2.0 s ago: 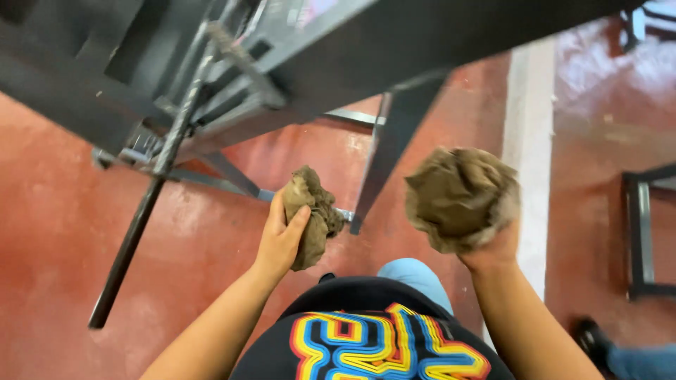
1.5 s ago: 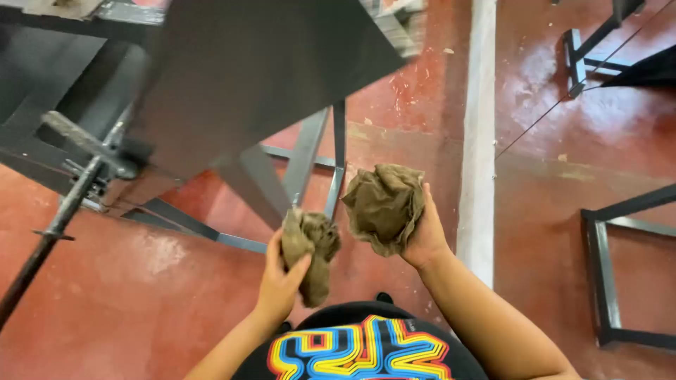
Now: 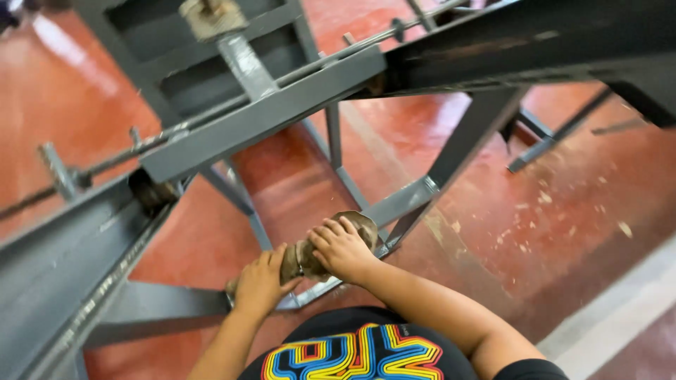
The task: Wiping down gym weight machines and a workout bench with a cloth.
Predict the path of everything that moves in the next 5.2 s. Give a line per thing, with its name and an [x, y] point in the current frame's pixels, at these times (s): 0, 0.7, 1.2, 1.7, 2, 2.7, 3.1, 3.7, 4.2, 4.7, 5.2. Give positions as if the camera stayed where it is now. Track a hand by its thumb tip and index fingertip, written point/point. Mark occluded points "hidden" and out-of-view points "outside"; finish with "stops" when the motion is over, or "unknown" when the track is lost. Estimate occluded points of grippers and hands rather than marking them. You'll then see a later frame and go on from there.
olive-brown cloth: [279, 268] [282, 259] [251, 271] [294, 258] [298, 258] [261, 282] [269, 272] [263, 273] [262, 273] stops
olive-brown cloth: [346, 236] [374, 214] [396, 192] [342, 233] [360, 221] [400, 205] [389, 208] [326, 239] [346, 235] [396, 202] [334, 237]
left hand: [299, 280]/[282, 244] [318, 249]/[301, 229] [282, 273]/[265, 256] [321, 261]/[313, 236] [332, 285]/[314, 249] [288, 303]/[264, 258] [308, 279]/[278, 250] [294, 266]/[275, 259] stops
right hand: [318, 252]/[313, 228] [346, 225]/[343, 213] [393, 193]/[396, 190] [365, 245]/[344, 222] [388, 246]/[362, 215] [416, 225]/[387, 194] [386, 237]/[359, 202] [319, 263]/[294, 241] [352, 260]/[324, 230] [388, 227]/[371, 196] [332, 267]/[304, 233]

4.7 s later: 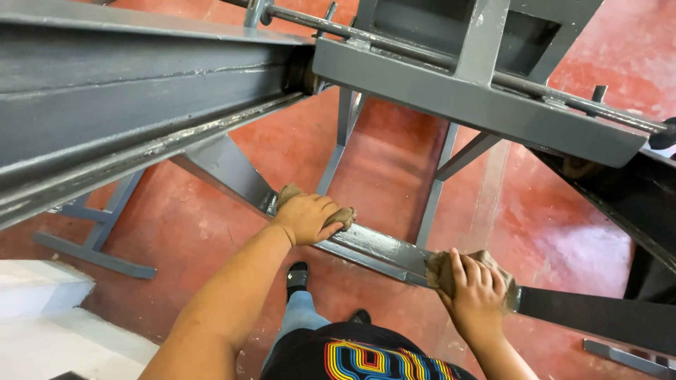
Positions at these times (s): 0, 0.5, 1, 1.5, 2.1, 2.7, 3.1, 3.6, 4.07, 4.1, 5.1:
olive-brown cloth: [316, 207] [315, 205] [313, 206] [308, 207] [382, 231] [425, 244] [426, 249] [427, 249] [503, 296] [502, 297] [544, 307]
olive-brown cloth: [469, 275] [388, 241] [412, 253] [363, 234] [483, 275] [485, 326] [660, 344] [597, 327] [521, 323] [518, 319] [672, 333]
left hand: [339, 224]/[335, 209] [339, 224]/[332, 206] [338, 222]/[330, 206] [337, 220]/[329, 202] [419, 257]/[411, 229] [458, 273]/[453, 245] [450, 283]/[452, 246] [453, 272]/[456, 247] [549, 319]/[537, 296] [548, 312]/[540, 292] [542, 296]/[549, 270]
right hand: [438, 284]/[455, 248] [361, 259]/[369, 213] [395, 279]/[396, 232] [344, 255]/[344, 214] [466, 287]/[480, 254] [480, 340]/[495, 310] [582, 319]/[645, 331] [557, 293]/[647, 341] [506, 321]/[526, 311] [507, 323]/[523, 313] [634, 351]/outside

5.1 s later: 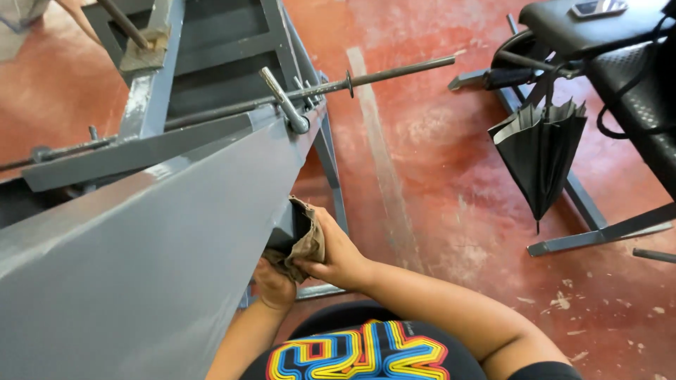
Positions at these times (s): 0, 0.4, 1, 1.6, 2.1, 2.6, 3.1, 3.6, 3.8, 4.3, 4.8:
olive-brown cloth: [277, 264] [303, 274] [307, 281] [143, 245] [251, 189] [205, 147] [208, 134] [211, 154] [250, 111] [185, 193] [103, 239]
olive-brown cloth: [307, 236] [331, 246] [353, 215] [248, 183] [291, 187] [285, 128] [258, 127] [261, 134] [284, 128] [270, 123] [268, 121]
left hand: [268, 257]/[264, 235] [294, 268]/[297, 258] [288, 302]/[283, 282] [208, 164]/[135, 128] [280, 165]/[244, 151] [257, 90]/[208, 107] [273, 71]/[222, 99] [253, 92]/[226, 114] [291, 78]/[260, 86] [207, 132]/[171, 145] [143, 165]/[77, 140]
right hand: [291, 265]/[293, 207] [335, 259]/[313, 227] [359, 220]/[337, 216] [287, 241]/[236, 208] [314, 206]/[284, 190] [297, 152]/[264, 114] [281, 144]/[216, 110] [283, 151]/[218, 126] [285, 151]/[227, 126] [283, 134]/[225, 111] [282, 133]/[226, 107]

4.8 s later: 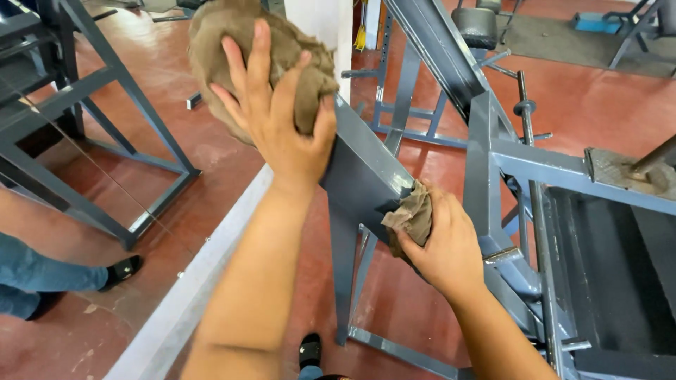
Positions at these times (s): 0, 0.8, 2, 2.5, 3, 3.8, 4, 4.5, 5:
olive-brown cloth: [262, 69] [439, 227] [452, 229] [449, 229] [452, 230] [451, 229] [450, 229] stops
olive-brown cloth: [411, 220] [531, 281] [498, 303] [509, 321] [503, 306] [510, 314] [481, 297] [510, 332] [477, 311]
left hand: [334, 101]/[319, 62] [503, 273]/[478, 248] [507, 274]/[477, 252] [506, 273]/[476, 253] [508, 277]/[478, 253] [503, 277]/[477, 254] [502, 278]/[476, 254] [504, 277]/[476, 255] [478, 287]/[477, 256]
right hand: [400, 231]/[424, 182] [517, 276]/[536, 259] [493, 332]/[499, 276] [508, 331]/[507, 275] [516, 332]/[497, 275] [513, 338]/[501, 283] [465, 329]/[477, 271] [500, 333]/[510, 280] [476, 319]/[502, 272]

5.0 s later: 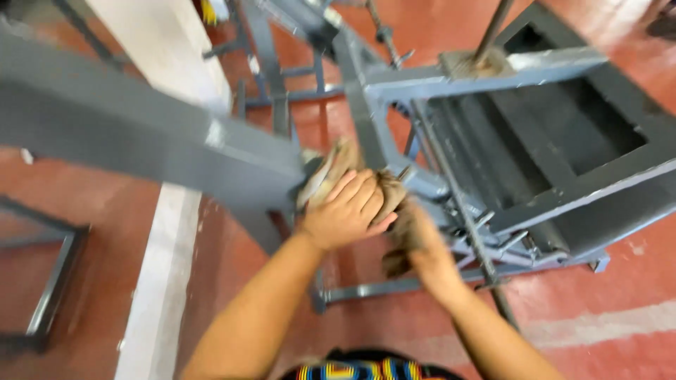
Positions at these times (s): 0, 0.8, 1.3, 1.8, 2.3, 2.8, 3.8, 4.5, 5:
olive-brown cloth: [346, 185] [341, 207] [492, 276] [498, 283] [535, 372] [532, 359] [537, 373] outside [508, 318]
olive-brown cloth: [401, 237] [420, 241] [515, 365] outside outside outside outside outside outside
left hand: [389, 219]/[379, 193] [381, 254]/[375, 236] [533, 338]/[532, 321] [557, 303]/[534, 301] outside/[536, 364] [551, 362]/[538, 349] [566, 372]/[544, 336] [504, 356]/[490, 319] [538, 356]/[537, 338]
right hand: [403, 245]/[408, 195] [428, 280]/[427, 228] outside/[533, 369] [515, 362]/[506, 346] outside outside outside outside outside

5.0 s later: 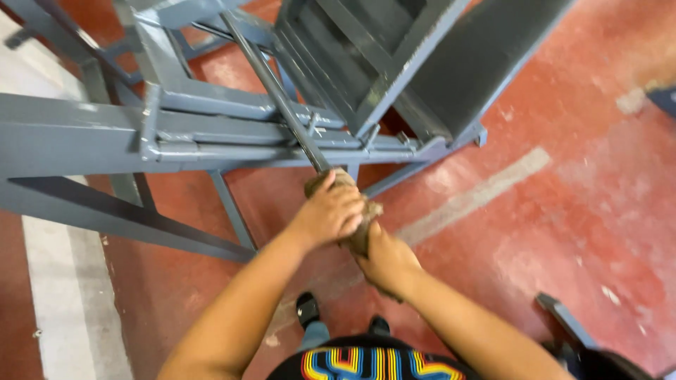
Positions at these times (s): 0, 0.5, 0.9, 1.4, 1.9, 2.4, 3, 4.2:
olive-brown cloth: [336, 195] [336, 205] [351, 222] [347, 239] [351, 219] [353, 219] [340, 207] [343, 209]
olive-brown cloth: [370, 245] [371, 257] [400, 297] [386, 294] [388, 278] [401, 293] [391, 290] [386, 282]
left hand: [363, 217]/[364, 203] [370, 241]/[365, 222] [371, 252]/[378, 250] [357, 269]/[368, 261] [372, 254]/[375, 249] [375, 247]/[375, 247] [356, 225]/[354, 223] [340, 231]/[358, 221]
right hand: [358, 263]/[373, 241] [365, 275]/[380, 253] [388, 285]/[392, 276] [366, 288]/[371, 280] [384, 281]/[388, 281] [388, 284]/[394, 276] [380, 275]/[384, 265] [371, 292]/[392, 278]

